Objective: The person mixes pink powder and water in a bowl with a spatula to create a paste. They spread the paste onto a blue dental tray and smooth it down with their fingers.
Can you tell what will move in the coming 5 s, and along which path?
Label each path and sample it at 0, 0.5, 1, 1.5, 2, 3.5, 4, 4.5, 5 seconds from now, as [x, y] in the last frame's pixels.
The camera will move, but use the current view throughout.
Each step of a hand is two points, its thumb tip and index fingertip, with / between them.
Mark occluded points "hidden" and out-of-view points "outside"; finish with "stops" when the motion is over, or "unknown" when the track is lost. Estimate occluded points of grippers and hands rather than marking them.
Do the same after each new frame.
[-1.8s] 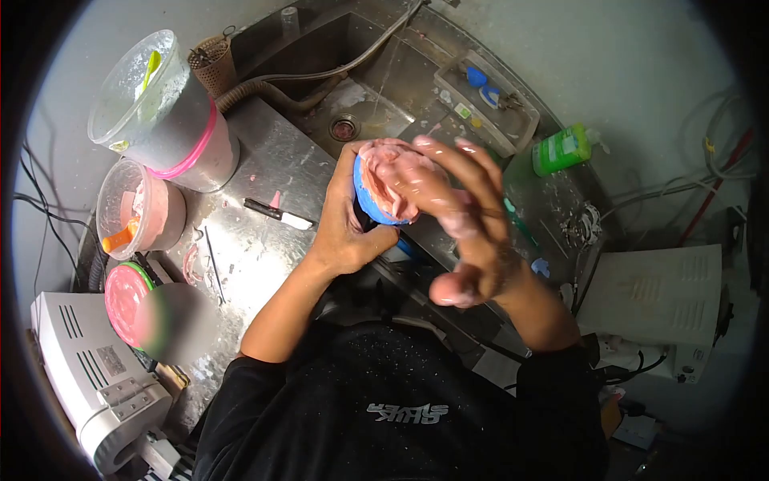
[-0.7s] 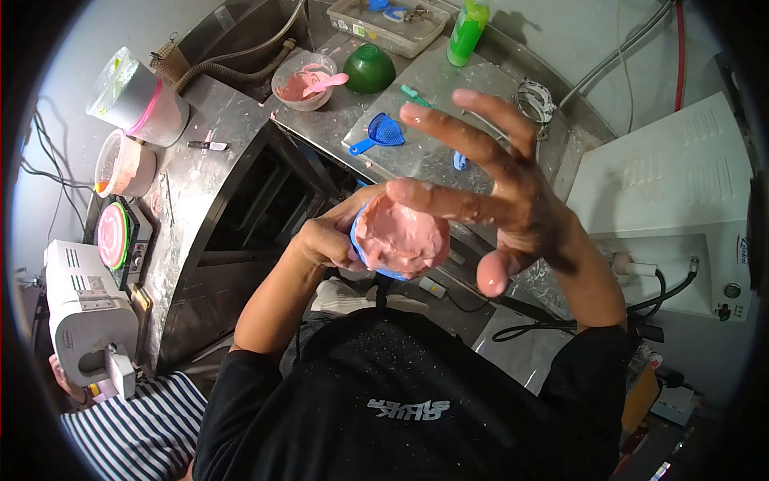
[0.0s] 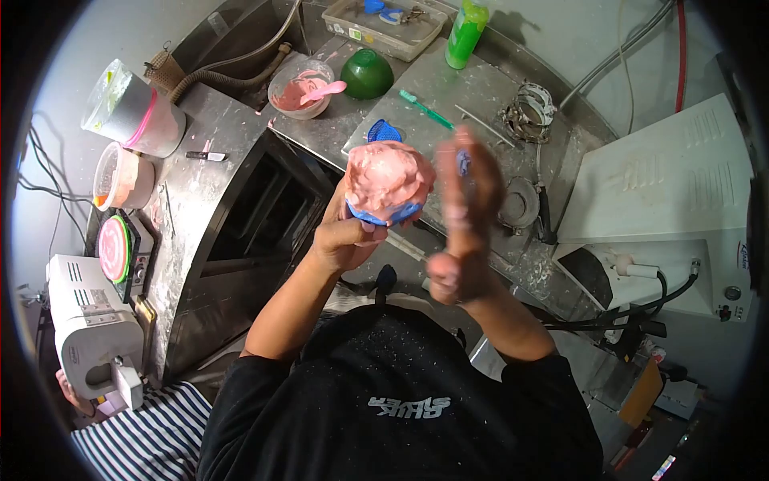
round blue dental mould with pink paste: [387, 184] [395, 187] [434, 158] [428, 164] stops
clear plastic mixing bowl: [300, 89] [300, 89] [300, 89] [293, 78] [262, 51] [280, 50] [322, 52] [304, 67] [294, 88]
pink spatula: [323, 91] [323, 91] [323, 91] [307, 90] [276, 63] [310, 77] [355, 60] [338, 112] [407, 122]
left hand: [368, 239]/[401, 149] [420, 216]/[387, 163] [441, 184]/[417, 146] [261, 90]/[304, 80] [231, 49]/[269, 37] [238, 52]/[284, 27] [274, 49]/[317, 25] [263, 60]/[300, 39] [270, 105]/[295, 83]
right hand: [450, 271]/[448, 146] [465, 207]/[463, 175] [444, 159]/[452, 133] [316, 98]/[315, 88] [293, 73]/[284, 58] [326, 71]/[319, 61] [359, 66]/[359, 61] [336, 115]/[332, 121] [419, 123]/[415, 134]

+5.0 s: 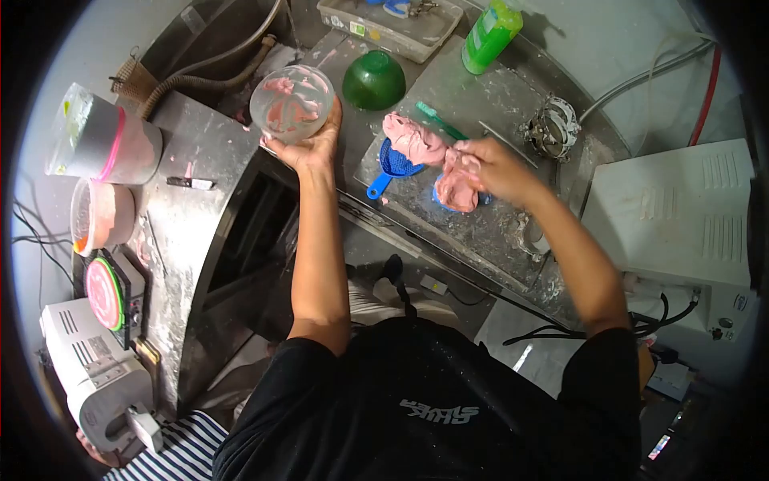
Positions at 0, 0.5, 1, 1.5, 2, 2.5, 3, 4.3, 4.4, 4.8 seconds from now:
blue perforated dental tray with handle: [395, 164] [395, 164] [390, 165] [368, 149] [233, 54] [239, 72] [157, 70] [403, 128] [394, 151] [429, 137]
pink spatula: [433, 148] [421, 158] [410, 147] [355, 99] [364, 56] [326, 111] stops
left hand: [263, 125]/[291, 94] [349, 182]/[348, 188] [377, 173]/[389, 170] [318, 166]/[309, 198] [181, 79]/[203, 83] [210, 88]/[221, 96] [135, 87]/[142, 89] [369, 150]/[382, 159] [378, 165]/[392, 168] [424, 159]/[432, 170]
right hand: [455, 158]/[448, 169] [437, 163]/[437, 155] [430, 158]/[437, 153] [451, 153]/[426, 96] [393, 119]/[357, 59] [288, 49]/[283, 41] outside [567, 171]/[556, 142] [510, 213]/[500, 200] [480, 210]/[473, 194]

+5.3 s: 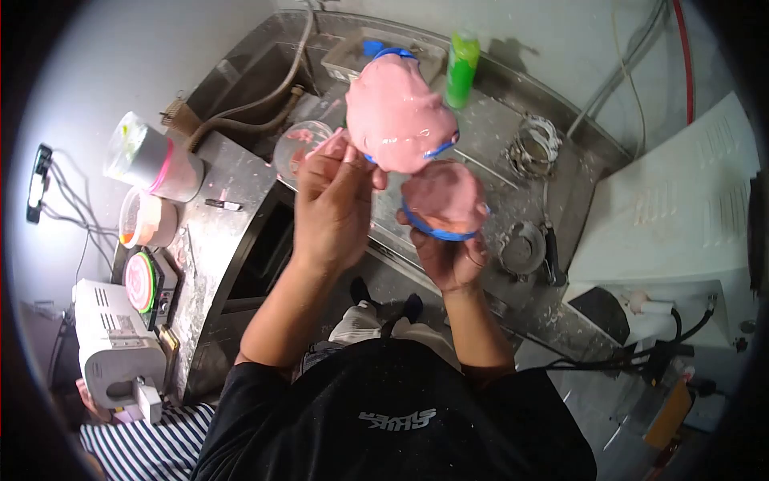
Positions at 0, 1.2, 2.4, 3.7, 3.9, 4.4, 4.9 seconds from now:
round blue dental mould with pink paste: [445, 201] [157, 87] hidden [390, 234] [388, 233] [382, 229] hidden
blue perforated dental tray with handle: [398, 112] [89, 69] hidden [396, 210] [393, 210] [387, 207] [383, 207]
right hand: [475, 237]/[447, 174] [150, 108]/[163, 30] [229, 85]/outside [416, 214]/[406, 211] [412, 212]/[407, 209] [407, 207]/[399, 208] [402, 213]/[405, 192]

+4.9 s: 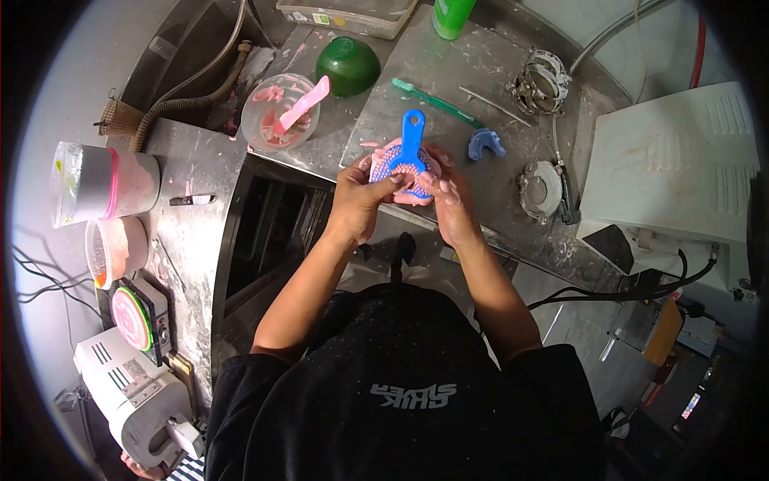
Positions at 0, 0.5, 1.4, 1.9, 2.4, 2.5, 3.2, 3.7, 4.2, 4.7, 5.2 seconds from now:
round blue dental mould with pink paste: hidden hidden hidden hidden [419, 190] [421, 190] [407, 174] [412, 180] hidden hidden hidden
blue perforated dental tray with handle: [404, 170] [415, 182] [423, 197] [415, 179] [413, 158] [414, 158] [392, 146] [397, 152] [430, 185] [421, 194] [423, 220]
left hand: [404, 174]/[402, 159] [413, 194]/[413, 167] [418, 215]/[419, 166] [409, 188]/[414, 173] [404, 163]/[410, 156] [404, 163]/[409, 157] [384, 151]/[397, 147] [388, 157]/[399, 155] [424, 186]/[425, 163] [409, 186]/[419, 174] [417, 215]/[431, 188]
right hand: [435, 176]/[424, 146] [457, 179]/[419, 136] [491, 179]/[416, 166] [489, 134]/[410, 136] [472, 175]/[438, 130] [476, 170]/[441, 126] [469, 191]/[455, 142] [470, 175]/[432, 129] [494, 206]/[417, 138] [504, 242]/[453, 136] [539, 192]/[421, 156]

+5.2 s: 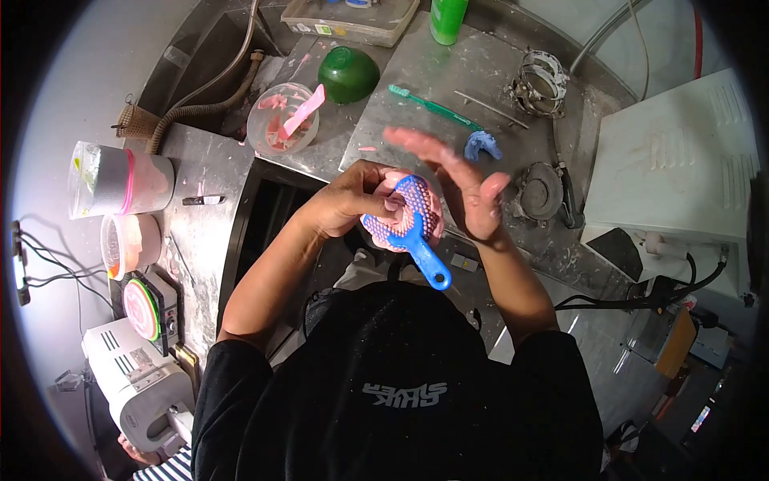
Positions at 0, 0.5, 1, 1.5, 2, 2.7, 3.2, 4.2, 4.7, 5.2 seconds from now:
round blue dental mould with pink paste: hidden hidden hidden [407, 233] [403, 215] [398, 241] hidden hidden hidden hidden
blue perforated dental tray with handle: [404, 218] [398, 234] [391, 239] [376, 238] [373, 226] [366, 240] [367, 239] [181, 143] [163, 94] [161, 80]
left hand: [396, 213]/[414, 187] [392, 234]/[404, 210] [379, 235]/[405, 202] [353, 233]/[395, 201] [356, 227]/[387, 198] [339, 236]/[381, 194] [348, 242]/[383, 194] [168, 148]/[182, 136] [154, 100]/[168, 90] [160, 88]/[177, 77]
right hand: [512, 186]/[396, 155] [478, 234]/[390, 195] [460, 251]/[399, 177] [459, 286]/[404, 183] [477, 281]/[417, 176] [450, 301]/[373, 195] [456, 329]/[383, 214] outside [156, 35]/[157, 66] [150, 44]/[153, 65]

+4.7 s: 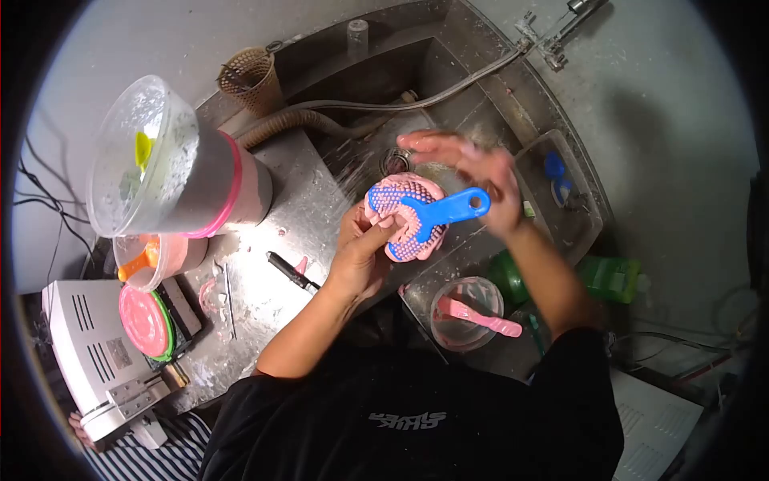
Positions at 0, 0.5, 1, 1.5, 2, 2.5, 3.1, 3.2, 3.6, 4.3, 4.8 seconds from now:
blue perforated dental tray with handle: [408, 215] [431, 203] [446, 173] [510, 258] [542, 396] [517, 391] [512, 372] stops
left hand: [395, 217]/[407, 198] [412, 199]/[428, 186] [433, 176]/[443, 168] [495, 253]/[507, 240] [537, 391]/[538, 387] [510, 390]/[509, 383] [502, 370]/[500, 368] [505, 372]/[502, 371] [506, 375]/[501, 373] [509, 383]/[503, 377] [512, 383]/[502, 377]
right hand: [511, 154]/[419, 134] [499, 165]/[431, 147] [500, 138]/[433, 141] [548, 248]/[512, 227] [563, 395]/[547, 382] [532, 395]/[526, 382] [531, 384]/[521, 369] [531, 385]/[526, 370] [525, 377]/[517, 368] [522, 370]/[512, 359] [524, 374]/[513, 361]

